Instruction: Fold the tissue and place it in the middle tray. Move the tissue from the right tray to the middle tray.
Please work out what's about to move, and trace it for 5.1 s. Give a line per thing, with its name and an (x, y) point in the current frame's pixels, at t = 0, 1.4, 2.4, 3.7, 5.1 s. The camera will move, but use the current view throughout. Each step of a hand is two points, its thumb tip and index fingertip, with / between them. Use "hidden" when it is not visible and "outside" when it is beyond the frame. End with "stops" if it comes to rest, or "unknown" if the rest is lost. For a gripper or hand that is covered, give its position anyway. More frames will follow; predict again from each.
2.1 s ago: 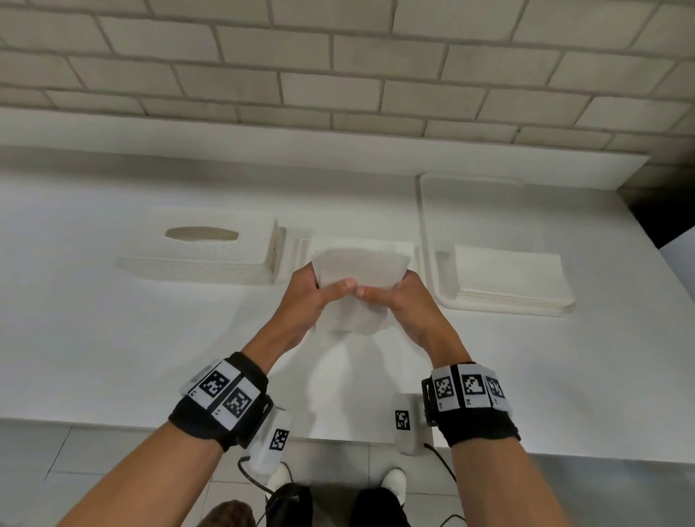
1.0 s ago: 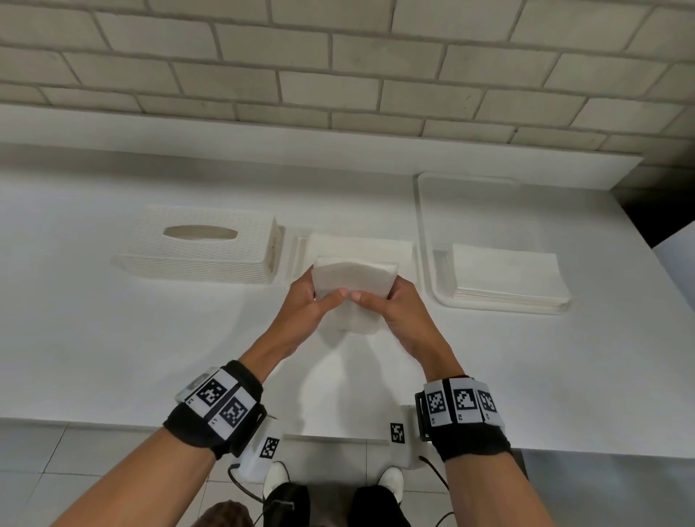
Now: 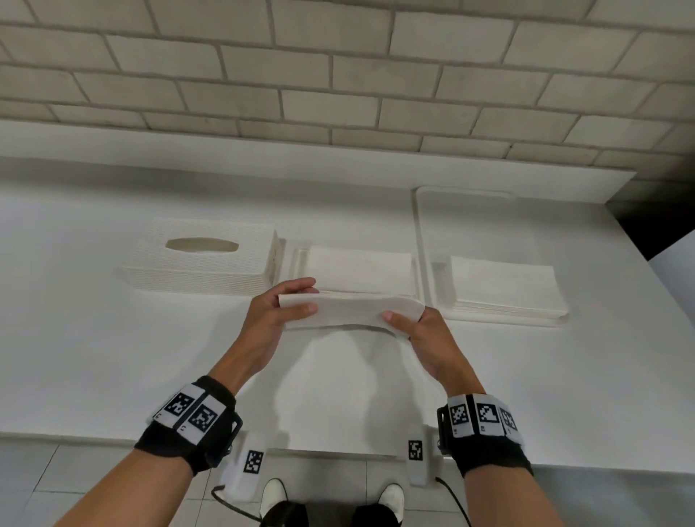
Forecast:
white tissue stack: (350, 311) (365, 241) (361, 266) stops
white tissue stack: (505, 286) (505, 286) (505, 286) (510, 283) (531, 232)
left hand: (316, 310)/(315, 286) (323, 241)/(312, 220) (323, 269)/(309, 271) (479, 266)/(473, 265) (492, 225)/(496, 217)
right hand: (383, 314)/(379, 306) (414, 243)/(425, 229) (404, 274)/(415, 263) (540, 295)/(554, 284) (616, 256)/(554, 252)

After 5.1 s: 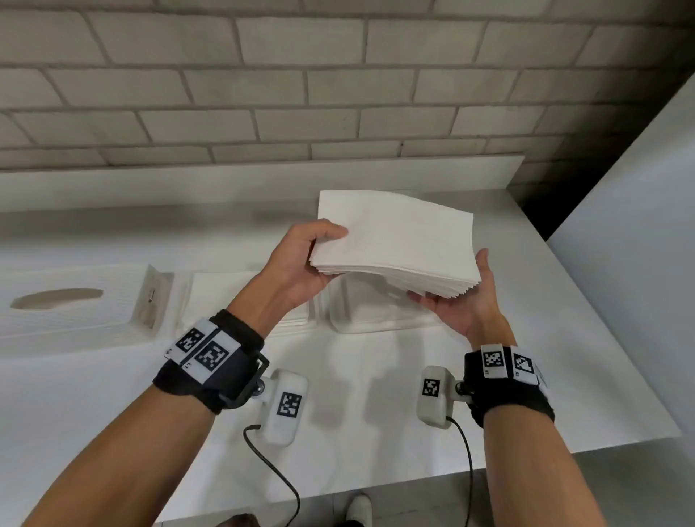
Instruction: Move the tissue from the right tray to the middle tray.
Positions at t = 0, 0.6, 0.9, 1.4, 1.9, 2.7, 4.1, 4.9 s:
white tissue stack: (395, 239) (216, 347) (212, 352) (216, 358) (217, 354) (226, 279) (240, 291) (240, 291)
white tissue stack: (386, 301) (386, 301) (386, 301) (386, 301) (386, 301) (386, 301) (386, 301) (400, 291)
left hand: (347, 240)/(353, 229) (166, 350)/(178, 341) (157, 367)/(156, 342) (160, 381)/(156, 351) (159, 371)/(158, 352) (163, 290)/(168, 280) (260, 248)/(265, 235) (368, 294)/(356, 288)
right hand: (488, 249)/(433, 252) (262, 339)/(259, 329) (264, 359)/(257, 332) (274, 371)/(263, 346) (280, 365)/(270, 346) (292, 273)/(297, 266) (405, 264)/(393, 270) (437, 297)/(446, 284)

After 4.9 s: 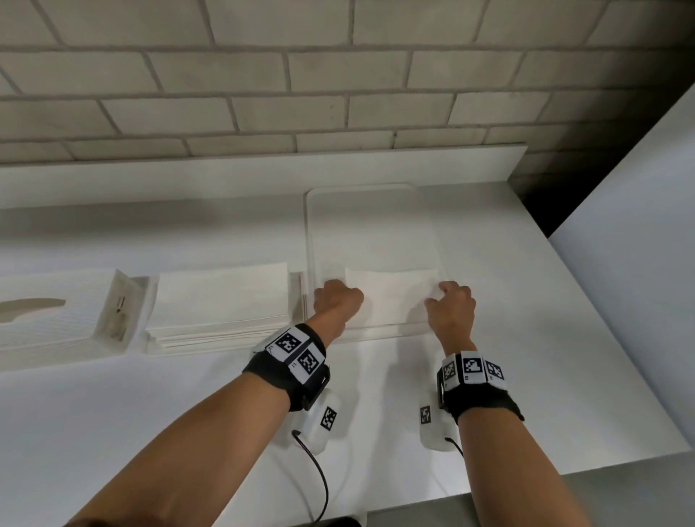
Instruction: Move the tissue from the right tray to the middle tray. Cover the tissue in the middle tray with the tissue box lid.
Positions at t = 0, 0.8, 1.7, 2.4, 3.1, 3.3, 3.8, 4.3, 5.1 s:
white tissue stack: (391, 297) (363, 261) (184, 377) (188, 382) (192, 319) (202, 285) (221, 292) (217, 297) (217, 297)
white tissue box lid: (46, 319) (46, 319) (46, 319) (46, 319) (46, 319) (46, 319) (46, 319) (46, 319) (27, 307)
left hand: (356, 300)/(344, 292) (303, 256)/(302, 226) (123, 395)/(122, 365) (121, 401)/(120, 375) (115, 325)/(116, 313) (135, 291)/(128, 286) (159, 297)/(156, 289) (107, 276)/(111, 272) outside
right hand: (431, 302)/(441, 287) (457, 241)/(401, 252) (241, 384)/(236, 355) (261, 386)/(241, 361) (267, 317)/(270, 303) (273, 278)/(279, 265) (282, 289)/(290, 278) (280, 253)/(273, 252) (54, 288)/(91, 275)

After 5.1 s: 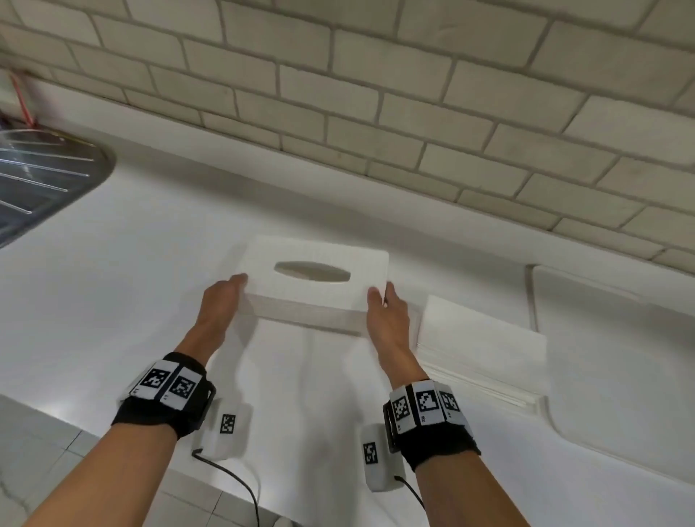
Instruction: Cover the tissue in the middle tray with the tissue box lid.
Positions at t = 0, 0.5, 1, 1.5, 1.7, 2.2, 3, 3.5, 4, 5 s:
white tissue box lid: (314, 283) (545, 325) (487, 351) (481, 367) (475, 389) (477, 397) (478, 393) (474, 389) (475, 391) (470, 383)
left hand: (245, 275)/(247, 289) (466, 295)/(453, 299) (424, 331)/(426, 343) (417, 344)/(412, 348) (405, 368)/(401, 368) (404, 369)/(397, 368) (403, 368)/(406, 361) (396, 363)/(408, 365) (400, 367)/(405, 361) (412, 319)/(402, 322)
right hand: (374, 287)/(382, 282) (639, 362)/(633, 348) (557, 383)/(544, 364) (558, 404)/(545, 388) (555, 426)/(543, 406) (561, 442)/(550, 416) (559, 439)/(549, 411) (556, 433)/(549, 408) (554, 435)/(537, 423) (547, 366)/(533, 370)

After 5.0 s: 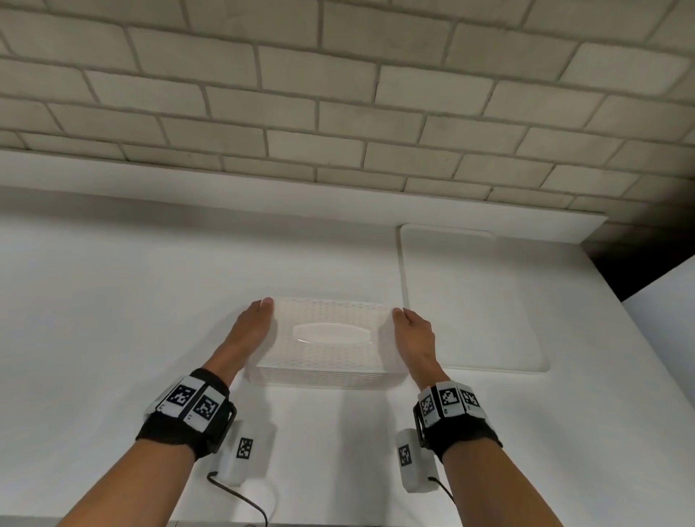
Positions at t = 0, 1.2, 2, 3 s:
left hand: (268, 298)/(270, 303) (331, 332)/(332, 317) (325, 335)/(325, 325) (259, 287)/(263, 293)
right hand: (398, 308)/(390, 315) (339, 331)/(338, 313) (338, 325)/(331, 330) (410, 306)/(395, 312)

